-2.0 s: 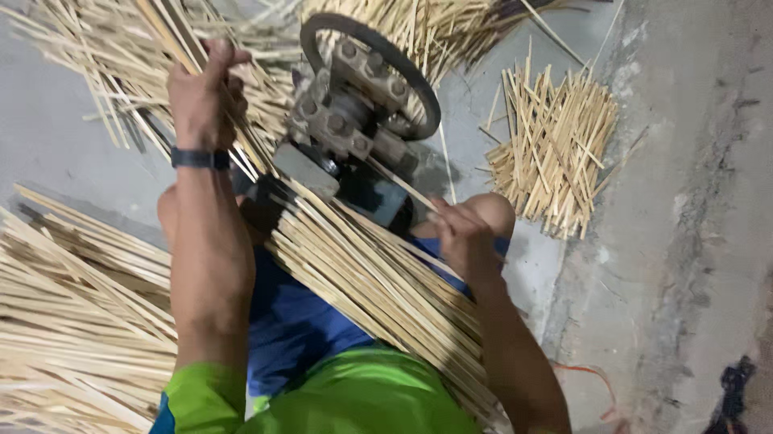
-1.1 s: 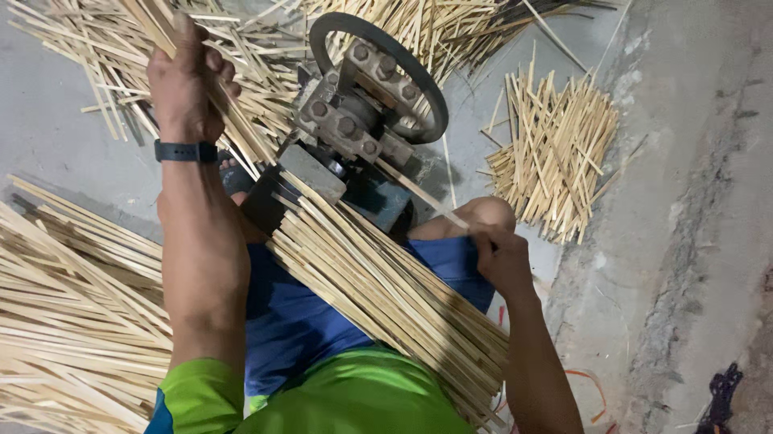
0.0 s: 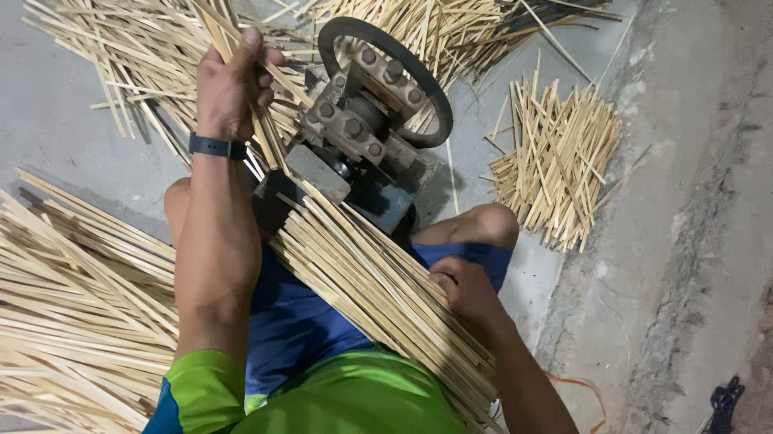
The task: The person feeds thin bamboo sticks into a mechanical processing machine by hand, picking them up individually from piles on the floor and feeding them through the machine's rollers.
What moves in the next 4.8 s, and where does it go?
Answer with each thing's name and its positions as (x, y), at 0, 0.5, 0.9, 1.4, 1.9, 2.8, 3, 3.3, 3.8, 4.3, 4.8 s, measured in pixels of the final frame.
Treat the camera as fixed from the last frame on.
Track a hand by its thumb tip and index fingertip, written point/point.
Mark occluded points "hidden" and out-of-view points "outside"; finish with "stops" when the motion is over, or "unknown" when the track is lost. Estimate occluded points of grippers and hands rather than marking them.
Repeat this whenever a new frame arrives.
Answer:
bundle of bamboo sticks: (242, 75) (180, 36) (190, 64) (229, 69) (239, 65) (221, 60) (242, 63) (202, 53) (199, 65) (215, 70) (233, 67)
thin bamboo stick: hidden (443, 253) (465, 232) (440, 212) (287, 78) hidden hidden hidden hidden hidden hidden
thin bamboo stick: hidden hidden hidden hidden hidden (406, 177) (284, 76) (261, 68) hidden hidden hidden
thin bamboo stick: hidden hidden hidden hidden hidden hidden hidden hidden (471, 226) (455, 223) (287, 75)
left hand: (252, 29)/(253, 44) outside/(169, 5) (187, 10)/(195, 35) (253, 33)/(243, 37) (247, 21)/(250, 35) (229, 18)/(226, 31) (256, 21)/(251, 27) outside/(203, 5) outside/(202, 28) (235, 22)/(228, 27) (244, 21)/(243, 24)
right hand: (429, 279)/(429, 272) (469, 269)/(469, 269) (491, 247)/(485, 239) (451, 226)/(451, 218) (434, 278)/(436, 277) (443, 214)/(444, 200) (429, 269)/(428, 262) (427, 270)/(422, 260) (494, 255)/(494, 244) (458, 229)/(458, 222) (434, 273)/(435, 267)

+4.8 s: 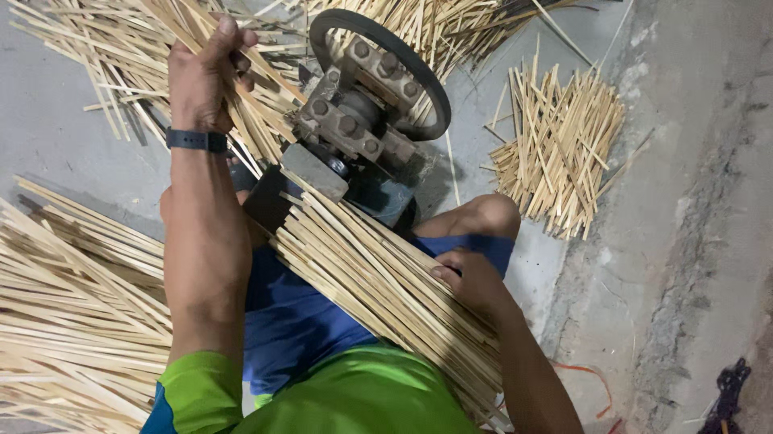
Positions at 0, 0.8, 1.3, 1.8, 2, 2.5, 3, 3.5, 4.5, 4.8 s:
bundle of bamboo sticks: (220, 70) (174, 62) (219, 66) (196, 55) (163, 62) (206, 65) (207, 69) (216, 72) (185, 72) (220, 74)
thin bamboo stick: hidden (469, 228) (422, 192) hidden hidden hidden hidden hidden hidden hidden
thin bamboo stick: hidden hidden hidden (462, 251) (457, 244) (445, 207) (269, 84) hidden hidden hidden
thin bamboo stick: hidden hidden hidden hidden hidden (431, 231) (475, 233) (413, 182) hidden hidden
thin bamboo stick: hidden hidden hidden hidden hidden hidden hidden hidden (469, 226) (396, 170)
left hand: (228, 23)/(227, 26) (149, 8)/(168, 20) (244, 29)/(230, 28) (174, 2)/(186, 10) outside/(150, 13) (227, 21)/(210, 23) (201, 12)/(203, 21) (238, 29)/(222, 31) (188, 19)/(183, 27) (241, 34)/(234, 38)
right hand: (433, 270)/(434, 264) (497, 248)/(498, 242) (447, 215)/(449, 207) (476, 267)/(477, 261) (484, 263)/(485, 253) (452, 215)/(450, 207) (495, 248)/(494, 241) (440, 222)/(451, 196) (498, 246)/(497, 233) (457, 260)/(467, 238)

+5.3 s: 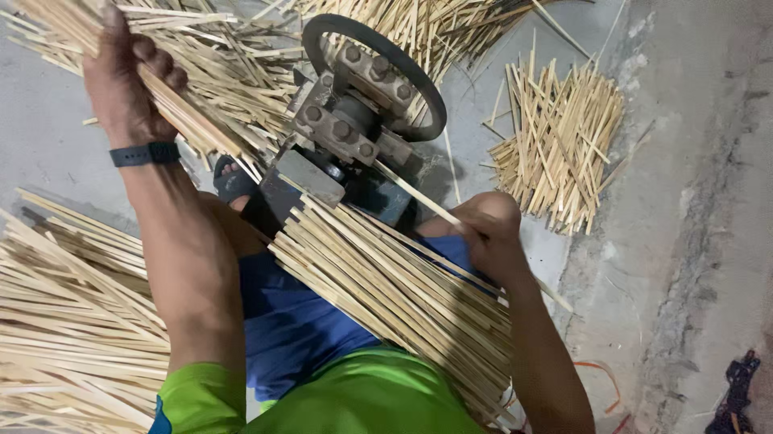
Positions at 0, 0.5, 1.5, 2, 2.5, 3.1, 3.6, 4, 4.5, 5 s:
bundle of bamboo sticks: (139, 75) (220, 74) (214, 71) (211, 65) (212, 67) (218, 72) (225, 49) (158, 68) (227, 71) (143, 53)
thin bamboo stick: (465, 228) (272, 81) hidden hidden hidden hidden hidden hidden hidden hidden
thin bamboo stick: hidden hidden (454, 220) (471, 227) (480, 226) (265, 84) hidden hidden hidden hidden
thin bamboo stick: hidden hidden hidden hidden hidden hidden (468, 229) (476, 229) (286, 95) (219, 73)
left hand: (106, 10)/(125, 33) (240, 36)/(225, 31) (242, 35)/(219, 28) (240, 35)/(218, 30) (236, 37)/(217, 32) (237, 37)/(227, 33) outside (159, 16)/(159, 30) (245, 36)/(236, 31) (119, 4)/(143, 15)
right hand: (462, 221)/(460, 214) (439, 263)/(445, 260) (453, 216)/(453, 209) (476, 226)/(470, 224) (475, 220)/(474, 217) (432, 259)/(431, 253) (490, 247)/(492, 236) (493, 237)/(493, 226) (437, 263)/(436, 259) (512, 239)/(505, 235)

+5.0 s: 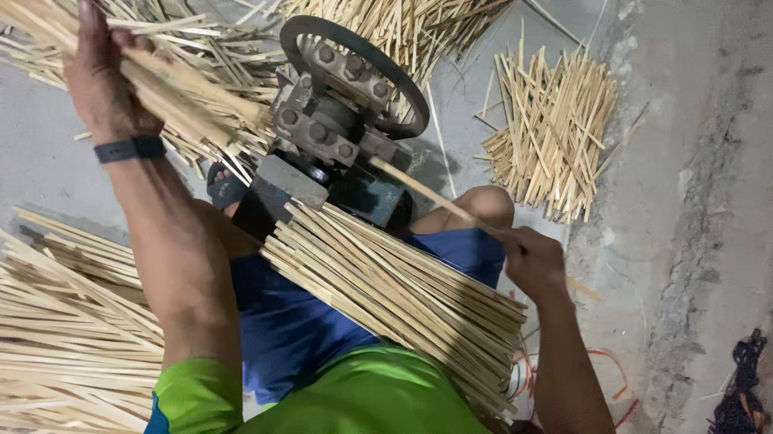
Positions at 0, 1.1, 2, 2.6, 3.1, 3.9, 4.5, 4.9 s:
bundle of bamboo sticks: (121, 70) (150, 87) (172, 79) (180, 75) (77, 63) (180, 73) (122, 72) (169, 77)
thin bamboo stick: hidden hidden hidden (468, 224) (458, 221) (240, 80) hidden hidden
thin bamboo stick: hidden hidden hidden hidden hidden (423, 240) (451, 222) (446, 218)
left hand: (93, 22)/(118, 32) (115, 31)/(131, 44) (205, 51)/(191, 40) (172, 27)/(169, 27) (48, 14)/(81, 30) (175, 25)/(178, 31) (114, 25)/(116, 27) (191, 41)/(176, 34)
right hand: (506, 233)/(499, 229) (436, 260)/(435, 255) (453, 228)/(452, 214) (497, 253)/(495, 246) (495, 241)/(493, 236) (451, 256)/(452, 249) (515, 259)/(513, 256) (494, 253)/(492, 249)

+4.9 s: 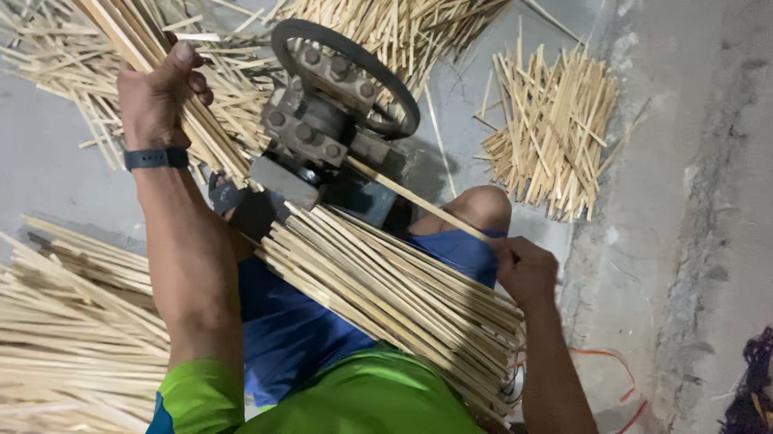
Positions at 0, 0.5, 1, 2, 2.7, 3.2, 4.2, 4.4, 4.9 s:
bundle of bamboo sticks: (169, 82) (166, 86) (196, 86) (128, 94) (191, 81) (211, 60) (180, 81) (182, 78) (102, 101)
thin bamboo stick: (447, 217) (442, 216) (248, 88) hidden hidden hidden hidden hidden hidden
thin bamboo stick: hidden hidden hidden (449, 215) (246, 86) hidden hidden hidden hidden
thin bamboo stick: hidden hidden hidden hidden (440, 245) (436, 229) (252, 86) (245, 78) hidden
thin bamboo stick: hidden hidden hidden hidden hidden hidden hidden (460, 234) (457, 218)
left hand: (189, 46)/(175, 39) (175, 45)/(168, 41) (205, 48)/(197, 38) (113, 41)/(117, 51) (190, 37)/(191, 40) (133, 3)/(142, 12) (192, 49)/(197, 43) (187, 45)/(187, 31) (94, 50)/(92, 49)
right hand: (496, 252)/(493, 247) (457, 242)/(466, 236) (444, 257)/(447, 255) (469, 224)/(470, 218) (463, 261)/(466, 253) (496, 258)/(497, 251) (435, 266)/(441, 250) (486, 257)/(484, 248) (473, 231)/(476, 219)

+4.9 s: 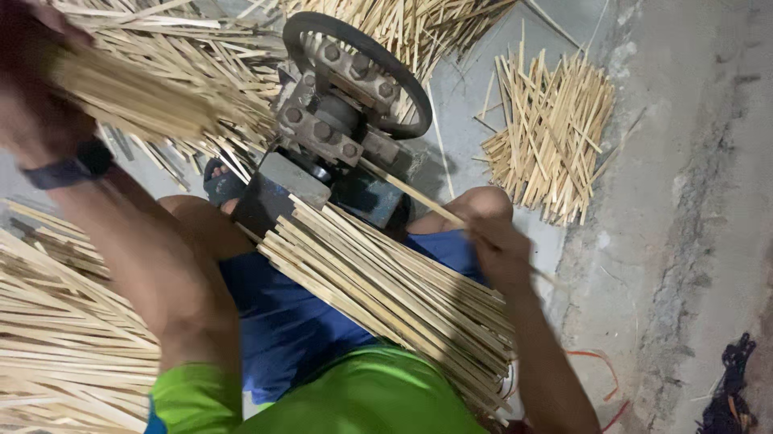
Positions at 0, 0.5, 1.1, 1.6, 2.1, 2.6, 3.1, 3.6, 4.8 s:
bundle of bamboo sticks: (91, 82) (168, 67) (175, 65) (146, 68) (173, 64) (190, 59) (195, 51) (108, 80) (152, 65)
thin bamboo stick: (457, 221) (437, 210) (233, 72) hidden hidden hidden hidden hidden hidden
thin bamboo stick: hidden hidden (448, 255) (460, 215) (437, 206) (250, 73) hidden hidden hidden
thin bamboo stick: hidden hidden hidden hidden hidden (452, 260) (453, 217) (462, 242) (459, 213)
thin bamboo stick: hidden hidden hidden hidden hidden hidden (466, 237) (450, 260) (440, 252)
left hand: (85, 27)/(82, 25) (192, 27)/(173, 21) (161, 10)/(168, 3) (156, 20)/(149, 22) (205, 33)/(196, 29) (204, 29)/(200, 19) outside/(145, 2) (75, 23)/(84, 27) (170, 30)/(160, 20)
right hand: (472, 235)/(475, 223) (450, 224)/(454, 205) (458, 261)/(460, 254) (480, 236)/(482, 223) (443, 218)/(439, 201) (452, 264)/(452, 262) (497, 242)/(489, 236) (489, 280)/(488, 256) (460, 219)/(458, 205)

